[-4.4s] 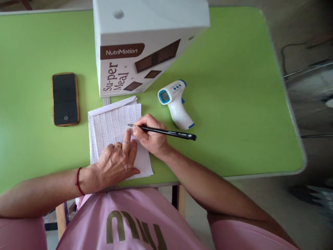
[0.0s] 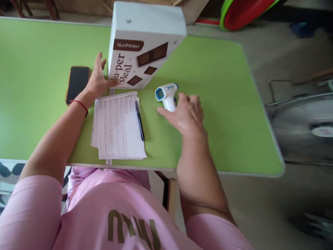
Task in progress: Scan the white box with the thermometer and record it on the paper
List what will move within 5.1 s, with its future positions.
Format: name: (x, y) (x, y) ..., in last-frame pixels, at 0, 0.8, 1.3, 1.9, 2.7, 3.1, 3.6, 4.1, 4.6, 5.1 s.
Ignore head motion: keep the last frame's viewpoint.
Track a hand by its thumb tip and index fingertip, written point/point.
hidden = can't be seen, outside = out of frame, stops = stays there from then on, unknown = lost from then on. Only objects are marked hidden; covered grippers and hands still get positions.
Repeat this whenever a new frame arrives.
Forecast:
white Super Meal box: hidden (140, 43) (143, 43) (144, 44) (146, 41) (138, 46) (145, 46) stops
white and blue infrared thermometer: (169, 97) (145, 96) (145, 93) (146, 94) (159, 95) (175, 92) (164, 93) (163, 97) stops
black pen: (140, 121) (140, 121) (140, 121) (140, 121) (140, 121) (140, 121) (140, 121) (140, 121) (146, 110) (168, 92)
right hand: (157, 108)/(173, 97) (140, 102)/(139, 106) (141, 98)/(135, 97) (143, 99)/(135, 100) (147, 103)/(150, 103) (160, 99)/(165, 100) (154, 102)/(161, 99) (157, 106)/(167, 104) (141, 108)/(137, 102) (150, 105)/(141, 109)

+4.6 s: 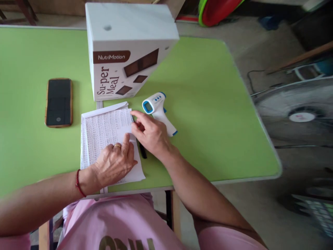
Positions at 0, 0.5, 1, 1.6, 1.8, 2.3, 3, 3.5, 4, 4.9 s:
black pen: (140, 143) (173, 131) (160, 131) (157, 133) (156, 133) (158, 133) (157, 133) (158, 133) (162, 131) (160, 131)
right hand: (133, 122)/(128, 116) (142, 121)/(133, 126) (131, 127)/(134, 129) (129, 127)/(132, 131) (129, 127)/(132, 131) (130, 126)/(133, 131) (130, 126)/(134, 132) (130, 126)/(134, 132) (134, 125)/(137, 130) (133, 125)/(137, 131)

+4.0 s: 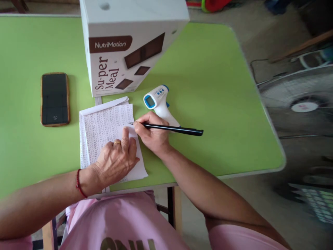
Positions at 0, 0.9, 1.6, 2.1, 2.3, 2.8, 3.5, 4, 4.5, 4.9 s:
white Super Meal box: (131, 46) (131, 46) (131, 46) (131, 46) (131, 46) (131, 46) (119, 43) (131, 49) stops
white and blue infrared thermometer: (160, 105) (160, 105) (160, 105) (160, 105) (160, 105) (160, 105) (178, 96) (145, 109) (141, 108) (141, 109)
black pen: (166, 128) (164, 128) (164, 129) (154, 133) (143, 137) (135, 142) stops
left hand: (134, 155)/(129, 141) (134, 155)/(129, 141) (134, 155)/(129, 142) (133, 153)/(129, 142) (124, 145)/(124, 146) (108, 117)/(97, 102) (104, 83)/(96, 79) (106, 84)/(99, 90) (109, 87)/(102, 85) (109, 87)/(103, 84)
right hand: (135, 122)/(139, 127) (134, 122)/(138, 128) (134, 122)/(138, 128) (142, 117)/(135, 111) (140, 119)/(129, 115) (140, 117)/(135, 108) (158, 108)/(155, 105) (133, 119)/(132, 120) (132, 119)/(130, 122) (132, 119)/(129, 121)

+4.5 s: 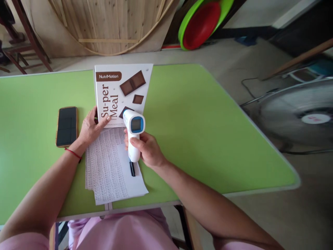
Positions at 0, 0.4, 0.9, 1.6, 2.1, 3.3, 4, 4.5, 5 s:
white Super Meal box: (122, 94) (122, 95) (121, 95) (115, 91) (109, 94) (116, 95) stops
white and blue infrared thermometer: (134, 132) (133, 132) (137, 132) (175, 124) (155, 122) (155, 127) stops
black pen: (132, 165) (132, 165) (132, 165) (132, 165) (132, 165) (132, 155) (173, 135) (161, 143) (159, 145)
left hand: (111, 116)/(106, 114) (110, 116)/(106, 113) (111, 116)/(106, 112) (107, 112)/(101, 106) (105, 113)/(90, 95) (155, 193)/(155, 200) (142, 172)/(137, 155) (147, 175)/(137, 155) (145, 174)/(136, 157)
right hand: (129, 139)/(128, 142) (129, 140)/(128, 141) (132, 141)/(132, 136) (159, 133)/(163, 129) (148, 130)/(152, 124) (129, 145)/(130, 139) (152, 130)/(144, 132) (137, 141)/(138, 143) (135, 142)/(137, 145)

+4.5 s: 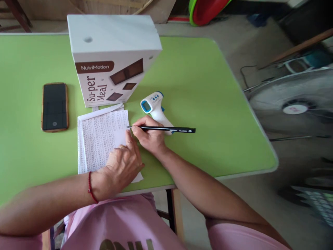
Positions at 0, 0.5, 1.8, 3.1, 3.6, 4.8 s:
black pen: (162, 128) (160, 130) (160, 130) (163, 127) (163, 127) (171, 130)

